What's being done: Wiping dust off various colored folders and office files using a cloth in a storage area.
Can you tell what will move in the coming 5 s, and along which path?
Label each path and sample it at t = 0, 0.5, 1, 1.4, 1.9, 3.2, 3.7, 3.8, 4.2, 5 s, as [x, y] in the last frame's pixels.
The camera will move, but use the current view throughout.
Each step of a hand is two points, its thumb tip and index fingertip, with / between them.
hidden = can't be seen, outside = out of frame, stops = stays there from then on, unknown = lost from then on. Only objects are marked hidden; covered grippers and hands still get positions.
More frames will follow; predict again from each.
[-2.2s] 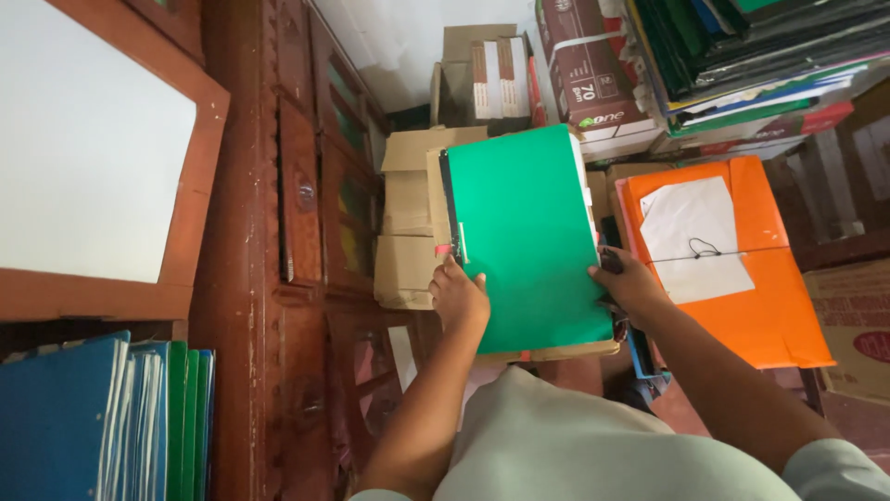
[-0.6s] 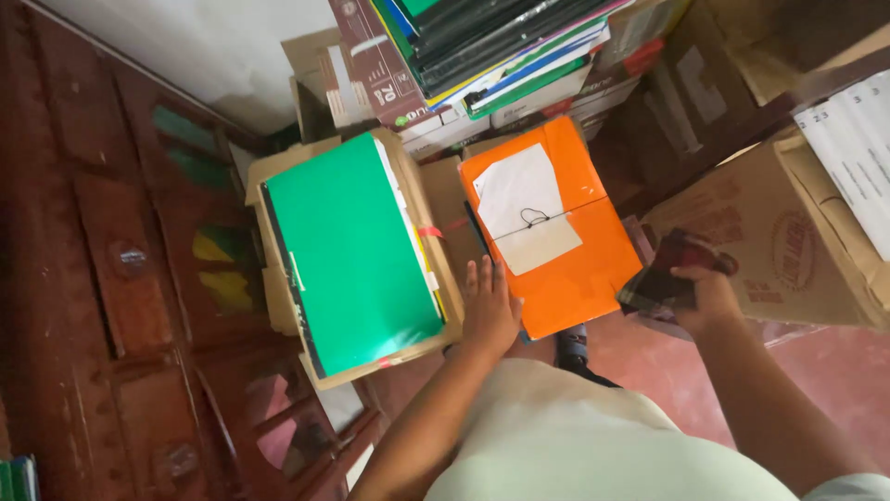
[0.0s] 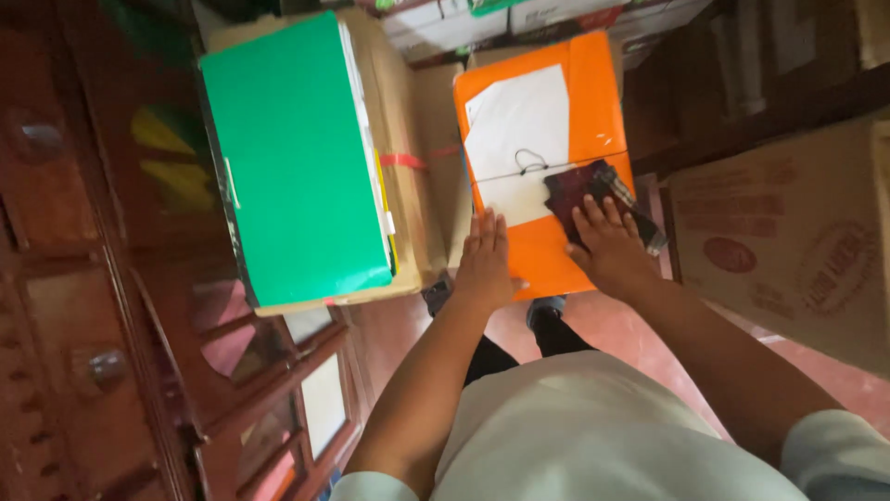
dark red and black cloth: [598, 199] [595, 196] [587, 226] [525, 266] [567, 245] [474, 102] [544, 57] [486, 96] [525, 135] [530, 250]
left hand: [527, 285]/[498, 219] [520, 285]/[496, 222] [520, 288]/[491, 223] [480, 277]/[456, 258] [485, 255]/[450, 234] [507, 230]/[505, 216] [511, 232]/[500, 211] [509, 231]/[506, 213] [508, 227]/[499, 202] [487, 264]/[483, 248]
right hand: [571, 248]/[580, 205] [580, 250]/[576, 211] [581, 284]/[567, 245] [519, 313]/[499, 292] [589, 265]/[569, 250] [474, 146]/[465, 137] [518, 99]/[524, 66] [478, 146]/[467, 118] [528, 177]/[510, 158] [528, 307]/[508, 277]

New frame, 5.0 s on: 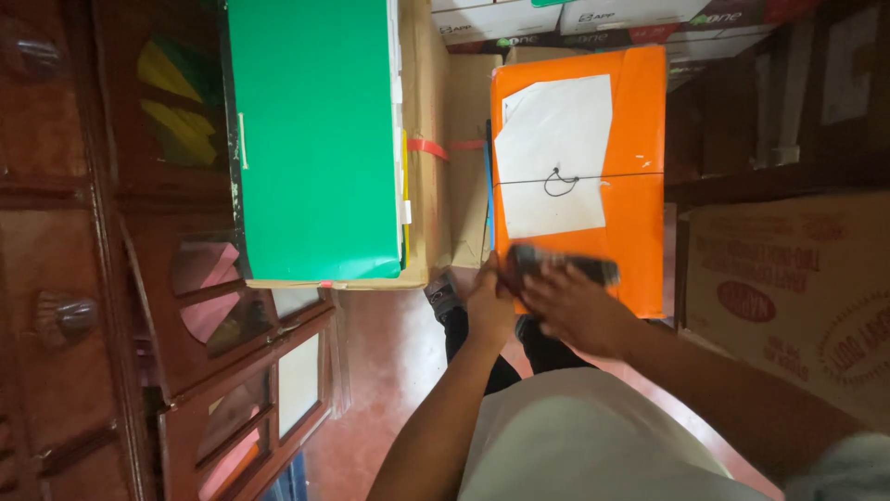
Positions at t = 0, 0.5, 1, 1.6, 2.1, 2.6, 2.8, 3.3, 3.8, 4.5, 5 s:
dark red and black cloth: [553, 270] [532, 284] [637, 247] [641, 179] [586, 143] [521, 118] [529, 130] [563, 203] [667, 212] outside outside
left hand: [503, 276]/[501, 258] [481, 267]/[492, 278] [522, 281]/[494, 241] [547, 294]/[532, 236] [544, 291]/[531, 236] [545, 280]/[533, 235] [544, 281]/[533, 234] [544, 288]/[532, 234] [563, 271]/[544, 222] outside [864, 324]/outside
right hand: [541, 329]/[526, 293] [512, 325]/[503, 309] [623, 287]/[614, 251] [624, 214]/[631, 176] [567, 174]/[557, 145] [511, 157]/[495, 135] [501, 169]/[486, 143] [570, 248]/[545, 210] [689, 235]/[683, 201] outside outside

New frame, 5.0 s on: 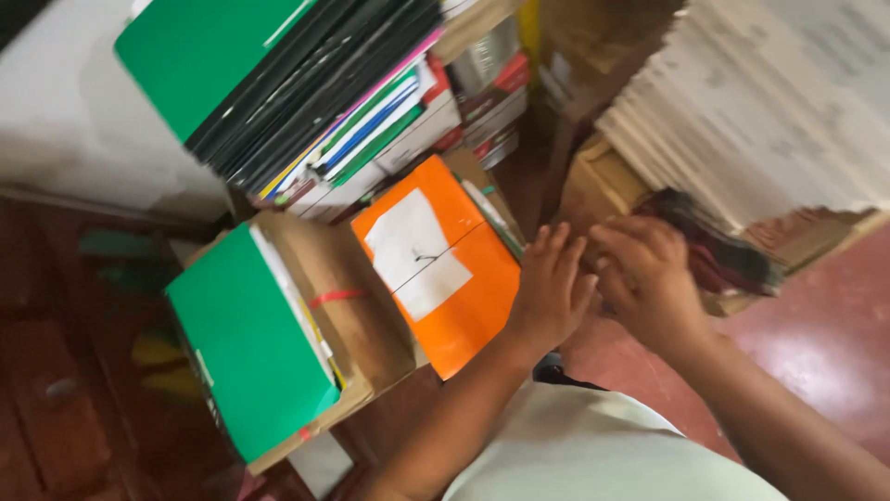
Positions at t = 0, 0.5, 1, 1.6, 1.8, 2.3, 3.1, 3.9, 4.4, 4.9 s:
orange folder with white paper, tied with string: [442, 264] [447, 259] [450, 258] [444, 260] [444, 262] [459, 281] [447, 311] [321, 348] [238, 334] [253, 329]
left hand: [593, 278]/[581, 238] [450, 320]/[425, 311] [430, 325]/[417, 342] [418, 329]/[419, 343] [402, 325]/[417, 344] [417, 348]/[422, 358] [415, 400]/[412, 402] [261, 475]/[278, 468] [159, 439]/[190, 433] [178, 415]/[207, 411]
right hand: [602, 261]/[593, 230] [523, 291]/[517, 272] [489, 273]/[505, 269] [478, 269]/[491, 260] [487, 274]/[498, 271] [485, 279]/[507, 270] [470, 323]/[498, 299] [353, 352]/[379, 327] [259, 343]/[290, 332] [256, 347]/[291, 330]

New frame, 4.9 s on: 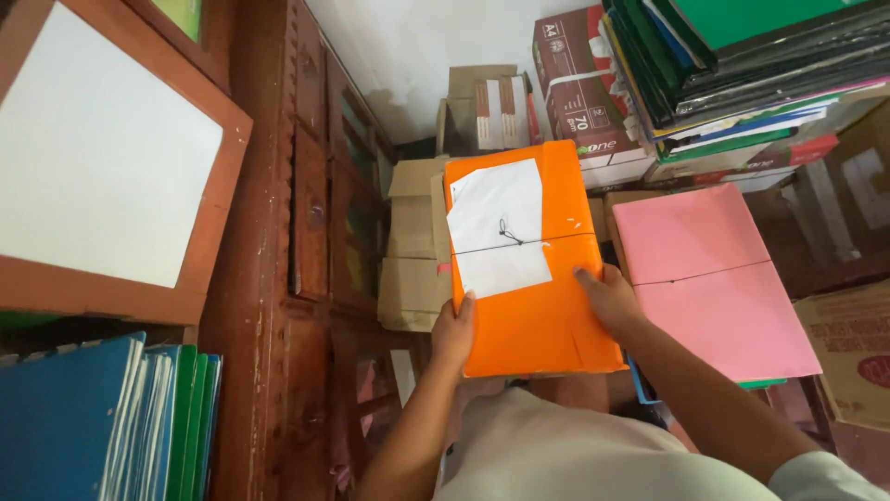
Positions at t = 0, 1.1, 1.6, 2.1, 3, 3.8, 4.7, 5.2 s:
dark red and black cloth: outside outside outside outside outside outside [769, 255] [749, 254]
left hand: [474, 290]/[461, 302] [529, 285]/[499, 258] [653, 286]/[625, 249] outside/[885, 282] outside outside [715, 390]/[693, 350] [734, 383]/[719, 330]
right hand: [570, 270]/[587, 272] [586, 299]/[613, 263] [670, 309]/[701, 277] [884, 348]/outside outside outside [799, 288]/[791, 266] [736, 282]/[729, 260]

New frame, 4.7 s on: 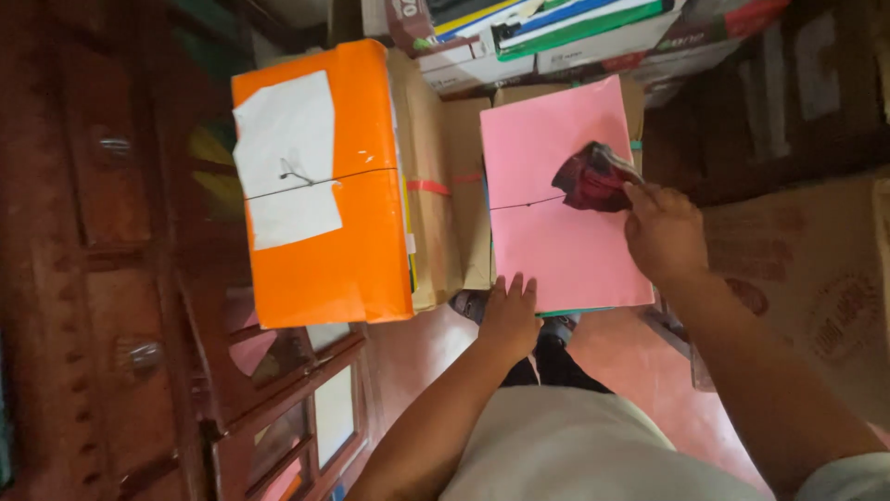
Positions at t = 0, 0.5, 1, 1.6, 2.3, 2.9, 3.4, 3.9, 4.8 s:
dark red and black cloth: [595, 178] [599, 190] [593, 140] [558, 172] [512, 169] [509, 207] [564, 303] [606, 218] [637, 184]
left hand: [540, 321]/[531, 280] [576, 310]/[572, 256] [568, 298]/[571, 265] [567, 285]/[571, 263] [571, 288]/[572, 265] [559, 284]/[552, 258] [515, 286]/[507, 254] [538, 305]/[511, 263] [520, 287]/[509, 261]
right hand: [632, 214]/[628, 188] [581, 206]/[580, 180] [568, 152]/[573, 121] [535, 165]/[533, 139] [486, 182]/[471, 164] [491, 217]/[470, 205] [548, 307]/[530, 287] [594, 228]/[596, 198] [640, 190]/[633, 166]

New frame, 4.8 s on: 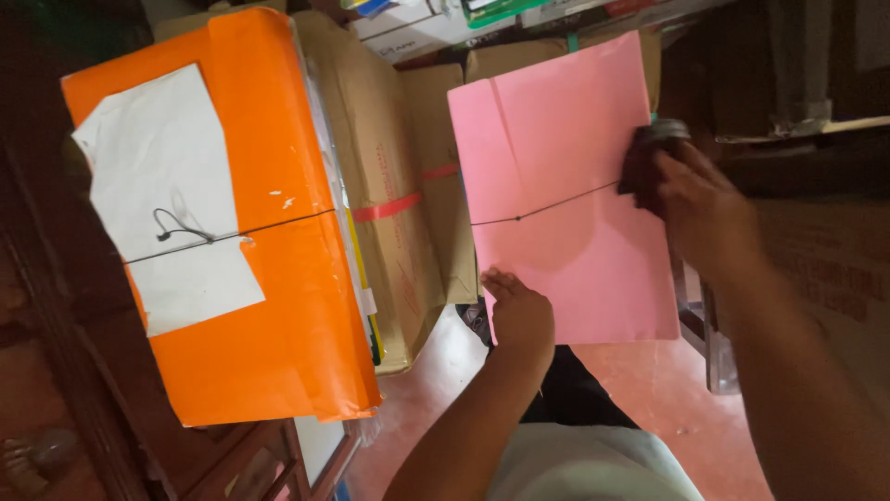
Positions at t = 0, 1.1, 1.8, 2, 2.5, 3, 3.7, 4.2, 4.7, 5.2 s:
dark red and black cloth: [654, 164] [588, 260] [656, 311] [647, 316] [679, 327] [687, 409] outside outside [438, 484] [349, 390]
pink folder tied with string: [563, 200] [563, 200] [561, 202] [562, 199] [572, 217] [579, 282] [521, 388] [341, 417] [264, 351] [216, 248]
left hand: [521, 307]/[506, 277] [522, 296]/[504, 276] [521, 306]/[497, 278] [514, 283]/[475, 270] [522, 289]/[493, 286] [515, 341]/[494, 319] [422, 476]/[394, 439] outside [200, 497]/[185, 465] [158, 355]/[140, 335]
right hand: [671, 196]/[661, 164] [579, 300]/[564, 288] [669, 277]/[682, 245] [649, 268]/[674, 261] [657, 288]/[672, 277] [659, 365]/[658, 380] outside outside [392, 451]/[396, 435] [295, 360]/[314, 323]

